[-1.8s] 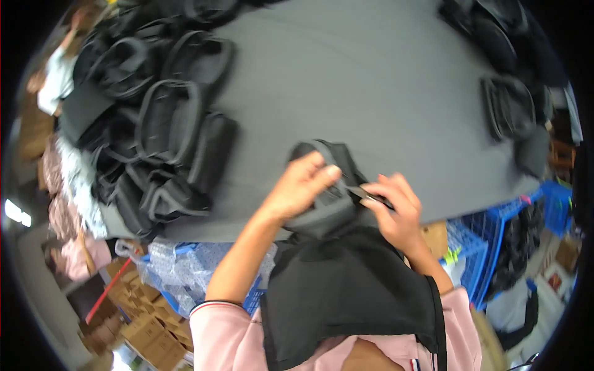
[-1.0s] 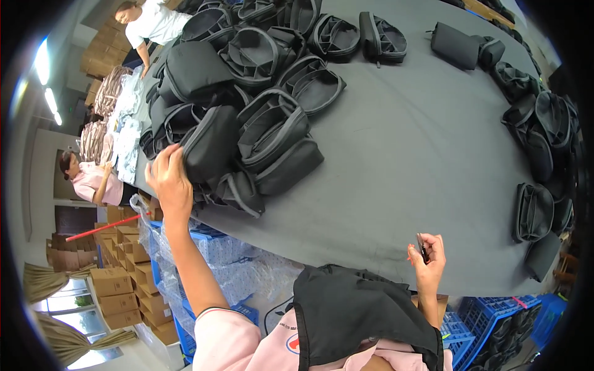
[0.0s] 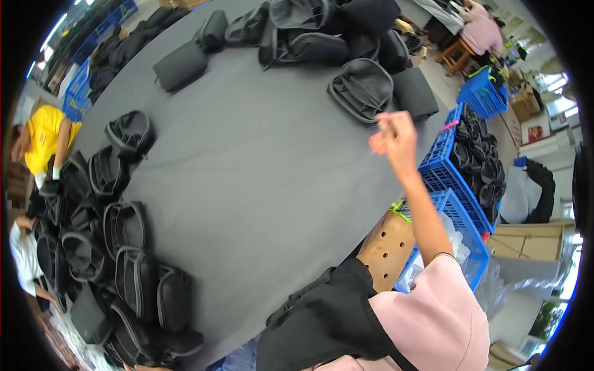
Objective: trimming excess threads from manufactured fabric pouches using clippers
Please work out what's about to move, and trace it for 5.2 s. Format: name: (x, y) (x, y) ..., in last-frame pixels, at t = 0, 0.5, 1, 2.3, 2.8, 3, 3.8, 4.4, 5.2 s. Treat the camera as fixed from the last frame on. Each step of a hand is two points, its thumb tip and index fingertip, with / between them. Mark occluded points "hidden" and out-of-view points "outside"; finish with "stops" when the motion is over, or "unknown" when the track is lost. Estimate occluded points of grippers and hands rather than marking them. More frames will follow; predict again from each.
black thread clippers with orange cord: (388, 130) (346, 189) (290, 259) (281, 249) (289, 245) (295, 243) (291, 261) (286, 255) (299, 258)
black pouch with gray zipper and dividers: (362, 90) (349, 99) (203, 233) (230, 254) (231, 254) (234, 255) (233, 252) (238, 261) (252, 276)
left hand: (133, 365)/(124, 366) (225, 254)/(225, 238) (230, 259)/(218, 241) (271, 255)/(256, 267) (271, 253)/(259, 262) (265, 252)/(262, 259) (264, 246)/(264, 248) (266, 282)/(252, 271) (292, 291)/(280, 280)
right hand: (381, 124)/(381, 121) (371, 105)/(376, 99) (276, 262)/(272, 258) (285, 252)/(279, 241) (286, 249)/(283, 239) (290, 246)/(287, 239) (292, 264)/(286, 254) (280, 261)/(274, 254) (294, 268)/(291, 256)

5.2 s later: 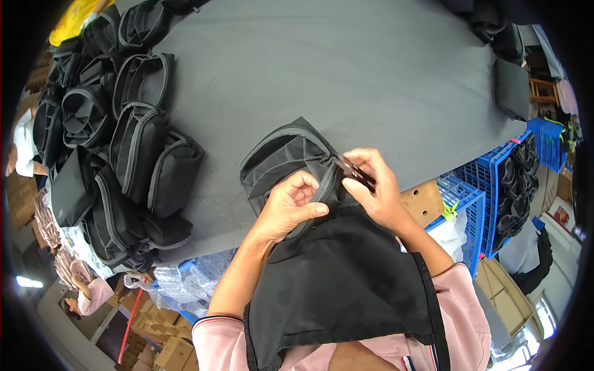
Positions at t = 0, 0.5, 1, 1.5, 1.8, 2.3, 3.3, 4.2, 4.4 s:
black thread clippers with orange cord: (354, 172) (345, 194) (326, 182) (353, 199) (345, 195) (350, 176) (322, 144) (338, 158) (334, 154)
black pouch with gray zipper and dividers: (290, 172) (292, 171) (284, 189) (296, 189) (301, 188) (294, 182) (264, 152) (271, 163) (272, 163)
left hand: (328, 208)/(318, 189) (335, 211)/(321, 193) (301, 206)/(310, 204) (307, 200)/(321, 207) (314, 200)/(323, 211) (300, 174)/(324, 179) (296, 147)/(293, 144) (309, 130)/(296, 138) (310, 130)/(297, 138)
right hand: (343, 181)/(344, 165) (354, 202)/(352, 188) (323, 195)/(321, 170) (350, 206)/(350, 188) (345, 201)/(346, 186) (347, 184)/(345, 167) (312, 147)/(314, 137) (334, 162)/(335, 147) (332, 162)/(332, 145)

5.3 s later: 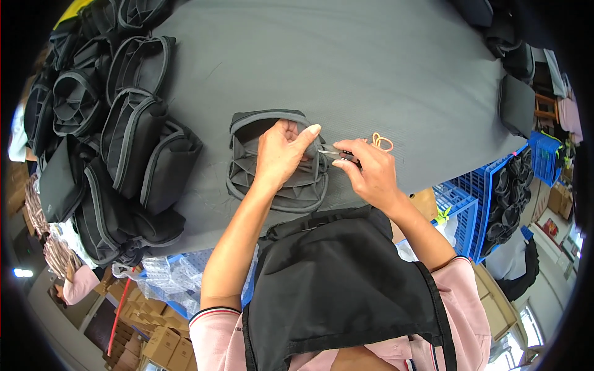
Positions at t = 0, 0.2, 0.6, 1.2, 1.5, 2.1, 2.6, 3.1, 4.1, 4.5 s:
left hand: (316, 128)/(304, 133) (317, 128)/(303, 133) (316, 127)/(304, 133) (317, 127)/(305, 134) (317, 127)/(305, 134) (317, 127)/(306, 133) (316, 124)/(305, 133) (315, 175)/(296, 159) (309, 148)/(297, 152) (309, 149)/(299, 149)
right hand: (338, 161)/(341, 147) (338, 161)/(341, 148) (340, 161)/(345, 150) (341, 159)/(346, 150) (344, 160)/(349, 150) (341, 160)/(346, 151) (338, 159)/(343, 148) (321, 159)/(327, 153) (340, 166)/(342, 150) (340, 160)/(342, 145)

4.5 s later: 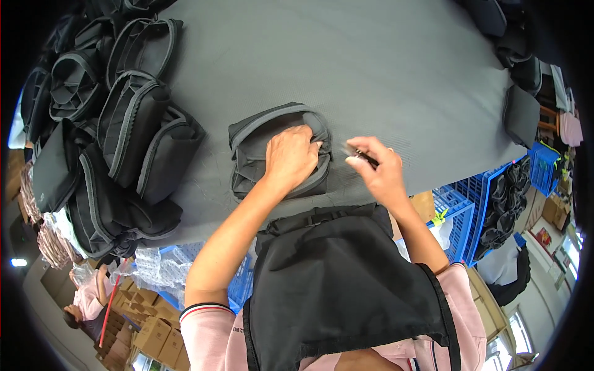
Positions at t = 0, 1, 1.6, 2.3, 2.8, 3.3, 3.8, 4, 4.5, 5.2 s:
black thread clippers with orange cord: (360, 154) (372, 137) (353, 161) (356, 144) (442, 133) (358, 153) (362, 173) (354, 167) (372, 159) (372, 142)
black pouch with gray zipper and dividers: (280, 150) (285, 157) (298, 179) (303, 179) (303, 177) (300, 176) (300, 176) (296, 176) (296, 175) (293, 179)
left hand: (316, 144)/(305, 143) (333, 153)/(319, 139) (332, 179)/(335, 158) (334, 184)/(336, 160) (337, 183)/(338, 161) (338, 178)/(336, 159) (343, 176)/(333, 165) (342, 173)/(326, 165) (344, 174)/(323, 164) (340, 180)/(319, 173)
right hand: (348, 157)/(351, 142) (360, 141)/(371, 124) (353, 168)/(353, 150) (349, 152)/(353, 137) (416, 145)/(419, 149) (345, 162)/(352, 160) (352, 172)/(355, 165) (351, 171)/(353, 167) (357, 157)/(359, 152) (361, 161)/(363, 163)

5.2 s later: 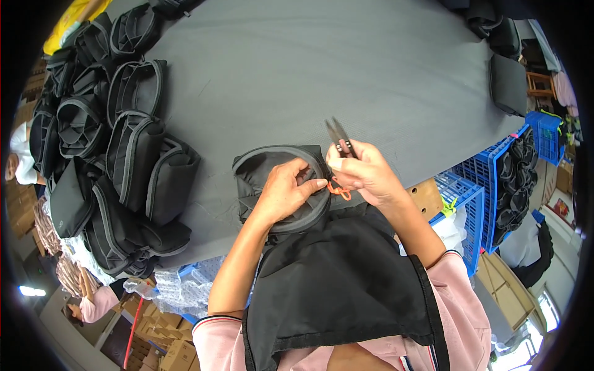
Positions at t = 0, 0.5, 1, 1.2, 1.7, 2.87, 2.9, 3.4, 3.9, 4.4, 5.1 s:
black thread clippers with orange cord: (342, 141) (343, 151) (339, 156) (371, 152) (324, 171) (331, 175) (334, 175) (331, 173) (329, 173) (330, 173) (340, 163)
left hand: (324, 183)/(305, 180) (322, 182)/(306, 178) (325, 185)/(310, 176) (317, 184)/(314, 170) (317, 188)/(317, 172) stops
right hand: (333, 160)/(337, 162) (328, 163)/(329, 154) (331, 177)/(337, 179) (347, 160)/(352, 154) (328, 176)/(326, 161) (338, 179)/(334, 165) (338, 179)/(335, 165) (336, 179)/(333, 165) (335, 177)/(332, 165) (331, 179)/(330, 164) (337, 177)/(334, 161)

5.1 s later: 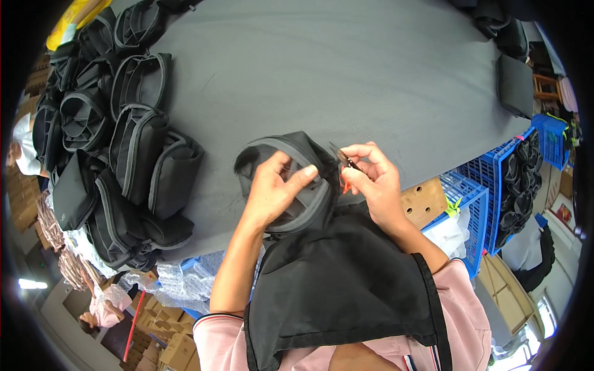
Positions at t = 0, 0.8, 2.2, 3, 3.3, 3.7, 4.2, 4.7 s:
black thread clippers with orange cord: (345, 159) (331, 178) (340, 170) (509, 80) hidden hidden hidden (501, 14)
black pouch with gray zipper and dividers: (288, 182) (289, 184) (73, 198) hidden hidden hidden hidden hidden
left hand: (314, 169)/(308, 158) (292, 154)/(298, 146) (63, 168)/(49, 163) (228, 2)/outside outside unknown
right hand: (342, 173)/(339, 157) (335, 182)/(332, 168) (327, 179)/(323, 171) (501, 64)/(487, 65) unknown

